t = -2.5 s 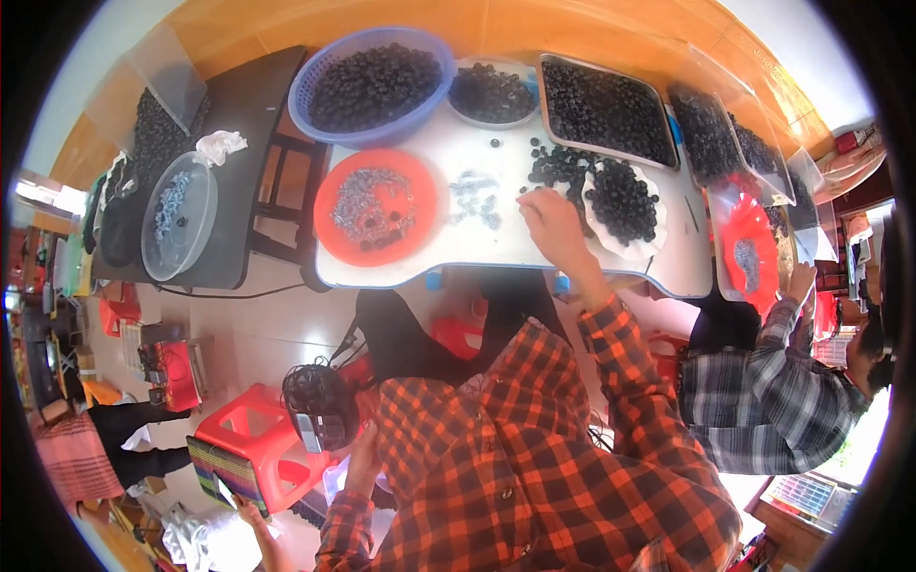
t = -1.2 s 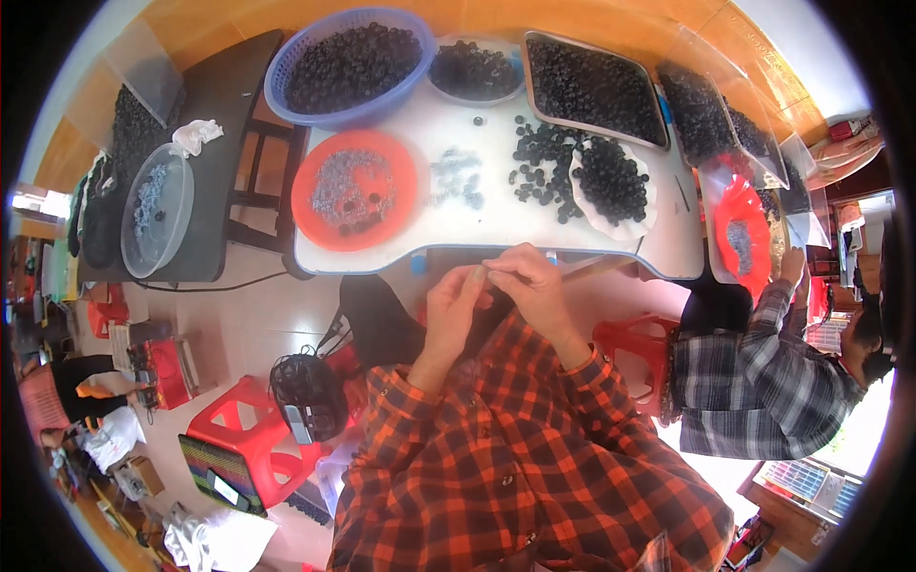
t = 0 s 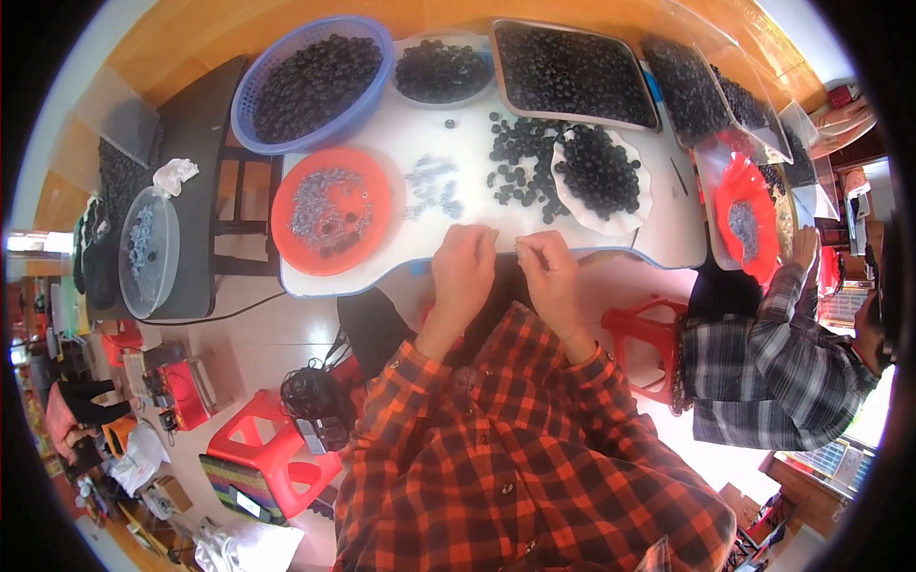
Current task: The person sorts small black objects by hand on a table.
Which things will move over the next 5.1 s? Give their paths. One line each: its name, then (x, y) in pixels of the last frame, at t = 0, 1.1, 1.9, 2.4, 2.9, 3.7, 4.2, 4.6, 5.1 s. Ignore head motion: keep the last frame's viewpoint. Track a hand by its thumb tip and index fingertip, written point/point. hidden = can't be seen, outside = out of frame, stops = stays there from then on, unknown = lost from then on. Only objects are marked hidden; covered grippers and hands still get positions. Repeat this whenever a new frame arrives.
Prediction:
small round black cap: (449, 124) (449, 124) (452, 191) (455, 247) (445, 271) (463, 280) (464, 283) (467, 284) (470, 279)
left hand: (491, 237)/(488, 230) (469, 171)/(475, 149) (490, 161)/(494, 153) (444, 249)/(457, 232) (434, 272)/(447, 251) (453, 280)/(464, 261) (458, 279)/(468, 263) stops
right hand: (520, 249)/(522, 245) (530, 243)/(533, 239) (534, 239)/(535, 237) (528, 244)/(531, 242) (502, 260)/(497, 256) (487, 277)/(480, 266) (484, 281)/(476, 270) (483, 284)/(480, 274) (485, 275)/(487, 269)

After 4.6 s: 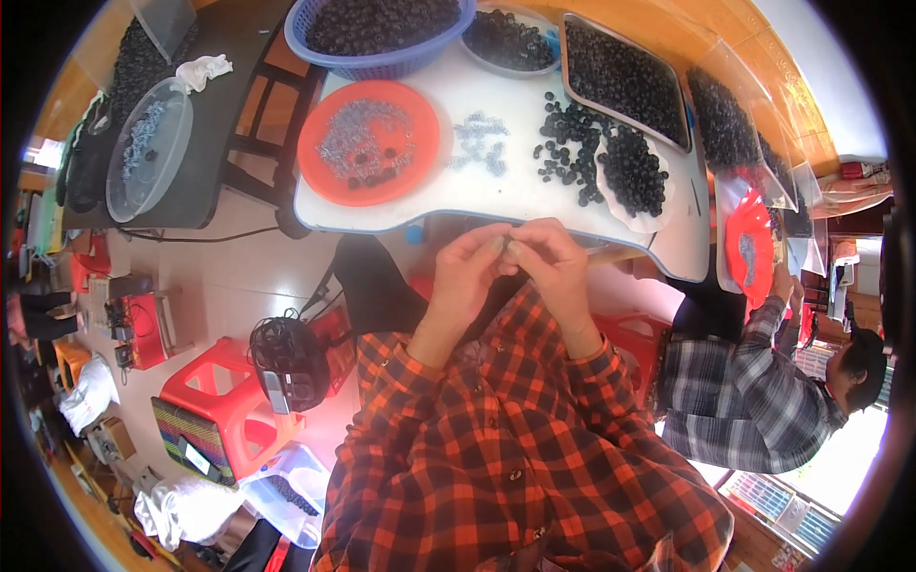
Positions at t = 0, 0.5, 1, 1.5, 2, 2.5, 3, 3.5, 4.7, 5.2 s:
left hand: (495, 239)/(505, 226) (496, 240)/(506, 230) (492, 239)/(502, 228) (488, 236)/(497, 225) (488, 236)/(498, 220) (484, 236)/(497, 220) (494, 240)/(503, 225) (495, 242)/(504, 226) (470, 242)/(483, 226) (470, 239)/(484, 228)
right hand: (517, 247)/(516, 236) (518, 240)/(521, 235) (543, 176)/(546, 169) (541, 179)/(543, 173) (532, 225)/(526, 214) (513, 244)/(516, 234) (512, 245)/(516, 237) (512, 245)/(518, 237) (503, 266)/(511, 246) (508, 264)/(512, 249)

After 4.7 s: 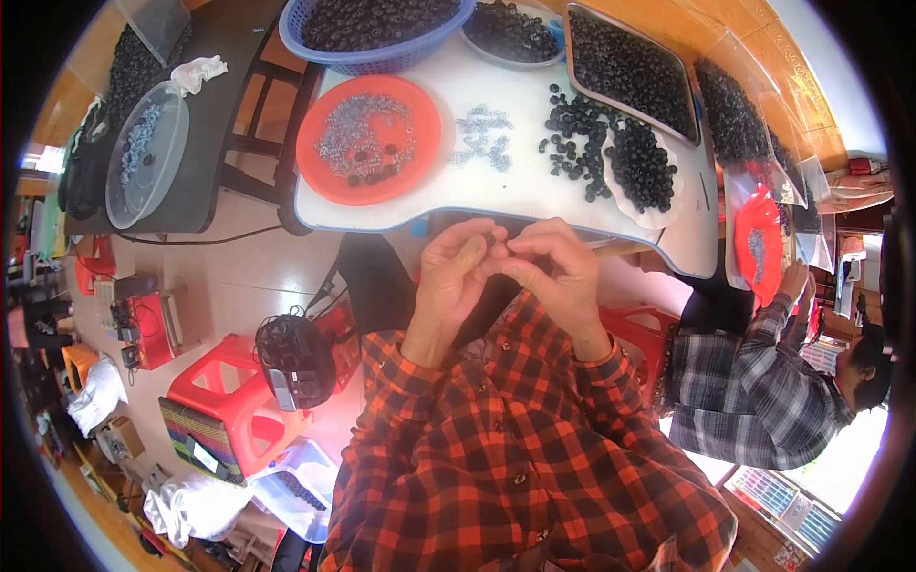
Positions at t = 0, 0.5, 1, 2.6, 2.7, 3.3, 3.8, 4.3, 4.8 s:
left hand: (473, 241)/(487, 224) (474, 238)/(489, 226) (478, 233)/(494, 216) (500, 238)/(517, 224) (501, 238)/(519, 226) (499, 242)/(520, 249) (471, 228)/(499, 232) (496, 240)/(514, 245) (498, 237)/(519, 236)
right hand: (507, 265)/(515, 245) (513, 263)/(516, 248) (525, 248)/(525, 237) (513, 251)/(518, 233) (513, 252)/(518, 234) (514, 256)/(511, 241) (524, 248)/(521, 233) (518, 249)/(514, 240) (529, 245)/(526, 237)

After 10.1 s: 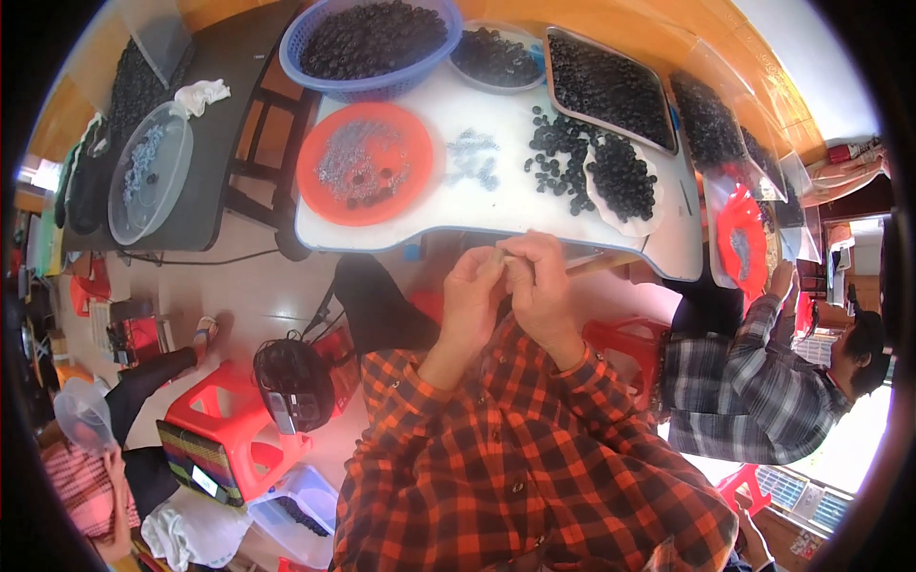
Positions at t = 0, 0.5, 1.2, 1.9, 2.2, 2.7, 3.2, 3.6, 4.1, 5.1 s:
left hand: (492, 253)/(500, 251) outside unknown
right hand: (508, 257)/(512, 248) (526, 238)/(529, 232) (521, 242)/(524, 236) unknown

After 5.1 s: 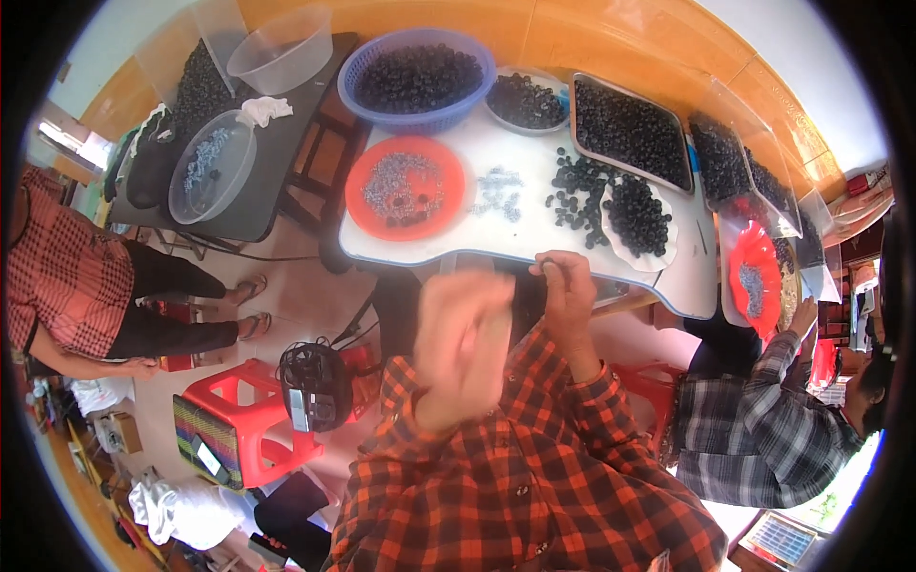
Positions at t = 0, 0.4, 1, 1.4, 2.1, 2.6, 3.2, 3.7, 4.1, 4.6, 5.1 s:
left hand: (484, 301)/(504, 290) (523, 263)/(535, 257) (510, 257)/(524, 246) (518, 262)/(529, 251) (520, 263)/(531, 252) (525, 268)/(534, 258) (522, 268)/(530, 261) (507, 262)/(527, 255) (516, 265)/(528, 257) (532, 277)/(533, 258) (533, 281)/(534, 258)
right hand: (549, 264)/(549, 259) (539, 265)/(540, 257) (543, 264)/(546, 255) (541, 266)/(542, 255) (543, 267)/(543, 257) (539, 273)/(542, 263) (532, 281)/(534, 265) (547, 276)/(546, 263) stops

